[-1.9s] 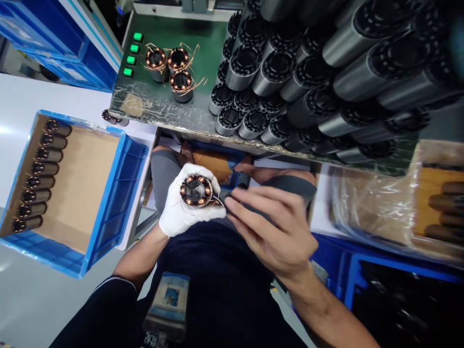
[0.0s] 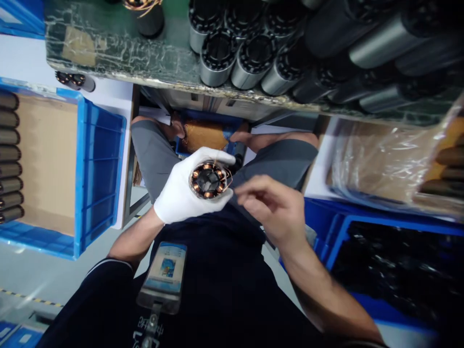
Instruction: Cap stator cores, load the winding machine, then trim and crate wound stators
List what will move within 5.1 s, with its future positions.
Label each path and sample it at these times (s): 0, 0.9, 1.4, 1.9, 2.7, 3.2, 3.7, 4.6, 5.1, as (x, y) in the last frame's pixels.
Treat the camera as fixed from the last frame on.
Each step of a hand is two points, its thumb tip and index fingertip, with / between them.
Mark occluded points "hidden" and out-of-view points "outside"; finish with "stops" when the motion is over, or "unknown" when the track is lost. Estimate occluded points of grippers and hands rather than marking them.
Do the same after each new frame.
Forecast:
copper-wound stator: (209, 181) (197, 197) (210, 199) (219, 194) (239, 208) (223, 208) (221, 207) (223, 207) (169, 168)
left hand: (232, 192)/(231, 160) (214, 207)/(217, 189) (211, 193)/(214, 185) (234, 202)/(223, 201) (239, 208)/(239, 205) (222, 213)/(235, 202) (226, 218)/(229, 205) (226, 208)/(232, 194) (179, 175)/(181, 160)
right hand: (232, 202)/(234, 200) (242, 177)/(244, 161) (231, 191)/(212, 171) (243, 202)/(262, 219) (260, 200)/(262, 207) (267, 213)/(259, 212) (252, 224)/(271, 221) (240, 223)/(260, 229) (171, 106)/(172, 82)

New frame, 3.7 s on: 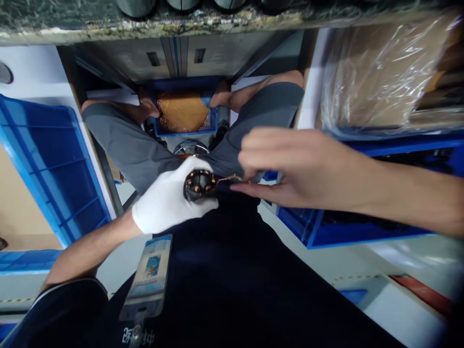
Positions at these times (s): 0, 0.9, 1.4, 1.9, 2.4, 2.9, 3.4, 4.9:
copper-wound stator: (199, 185) (197, 186) (133, 156) (40, 141) outside outside stops
copper-wound stator: outside outside outside (137, 106) (198, 175) (159, 158) (156, 163) (182, 167)
left hand: (210, 194)/(211, 179) (205, 185)/(208, 167) (135, 163)/(140, 142) (42, 139)/outside (110, 61)/outside (175, 180)/(144, 95) (164, 176)/(167, 144) (193, 171)/(183, 113)
right hand: (233, 196)/(254, 187) (216, 200)/(243, 199) (73, 62)/(53, 14) (71, 125)/(100, 111) (195, 186)/(195, 187) (189, 153)/(116, 127) (193, 207)/(187, 224) (184, 159)/(185, 152)

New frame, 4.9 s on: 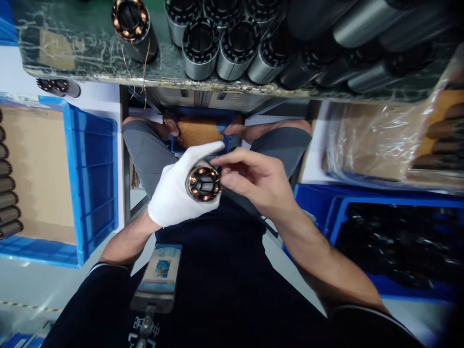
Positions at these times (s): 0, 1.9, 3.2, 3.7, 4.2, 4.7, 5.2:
copper-wound stator: (204, 184) (235, 189) (219, 203) (134, 152) (97, 29) stops
copper-wound stator: outside outside outside outside outside (165, 166) (180, 152)
left hand: (217, 189)/(220, 145) (225, 224)/(213, 202) (231, 211)/(229, 198) (137, 155)/(135, 137) (111, 47)/outside (191, 188)/(185, 131) (206, 158)/(207, 145)
right hand: (220, 179)/(217, 173) (250, 197)/(265, 209) (239, 208)/(261, 218) (116, 20)/outside outside (195, 166)/(169, 153) (230, 171)/(218, 193)

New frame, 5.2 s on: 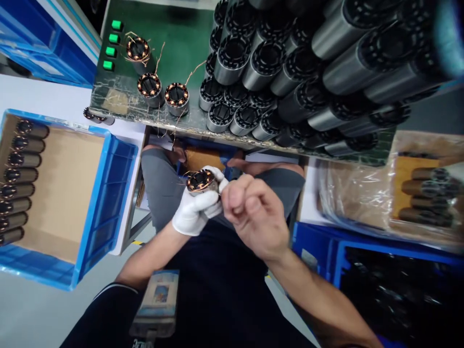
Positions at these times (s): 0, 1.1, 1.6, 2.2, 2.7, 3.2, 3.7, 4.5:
copper-wound stator: (202, 186) (224, 193) (229, 214) (215, 221) (217, 219) (233, 229) (240, 222) (239, 238)
left hand: (224, 194)/(221, 182) (230, 199)/(227, 192) (239, 222)/(237, 191) (224, 230)/(224, 214) (218, 216)/(219, 209) unknown
right hand: (244, 208)/(233, 223) (229, 227)/(236, 240) (242, 215)/(238, 213) (254, 205)/(260, 205) (242, 212)/(230, 196) (248, 231)/(260, 245) (252, 231)/(254, 242) unknown

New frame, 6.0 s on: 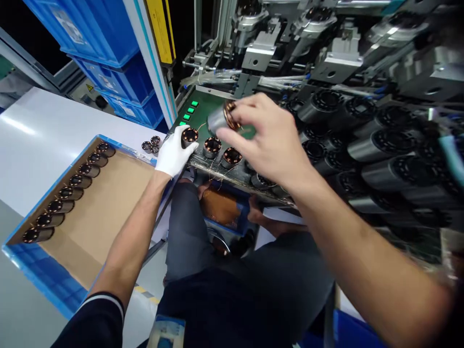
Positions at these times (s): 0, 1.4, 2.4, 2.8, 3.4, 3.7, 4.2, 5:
copper-wound stator: (189, 138) (199, 142) stops
copper-wound stator: (225, 118) hidden (231, 244) (258, 277) (244, 272) (237, 278) (253, 281) (266, 298)
right hand: (218, 137)/(222, 136) (287, 301)/(278, 303) (254, 320)/(271, 342) (263, 267)/(260, 265) (267, 279)/(267, 273) (264, 275)/(251, 252) (273, 286)/(287, 307) (307, 324)/(305, 324)

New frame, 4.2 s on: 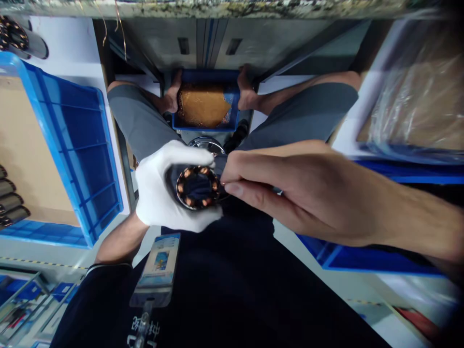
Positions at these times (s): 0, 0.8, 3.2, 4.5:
copper-wound stator: (197, 187) (232, 190) (166, 156) (189, 149)
cutting pliers with light blue handles: hidden hidden (352, 159) (215, 167)
right hand: (226, 182)/(247, 199) (278, 205)/(277, 202) (263, 174)/(262, 133) (192, 137)/(195, 152)

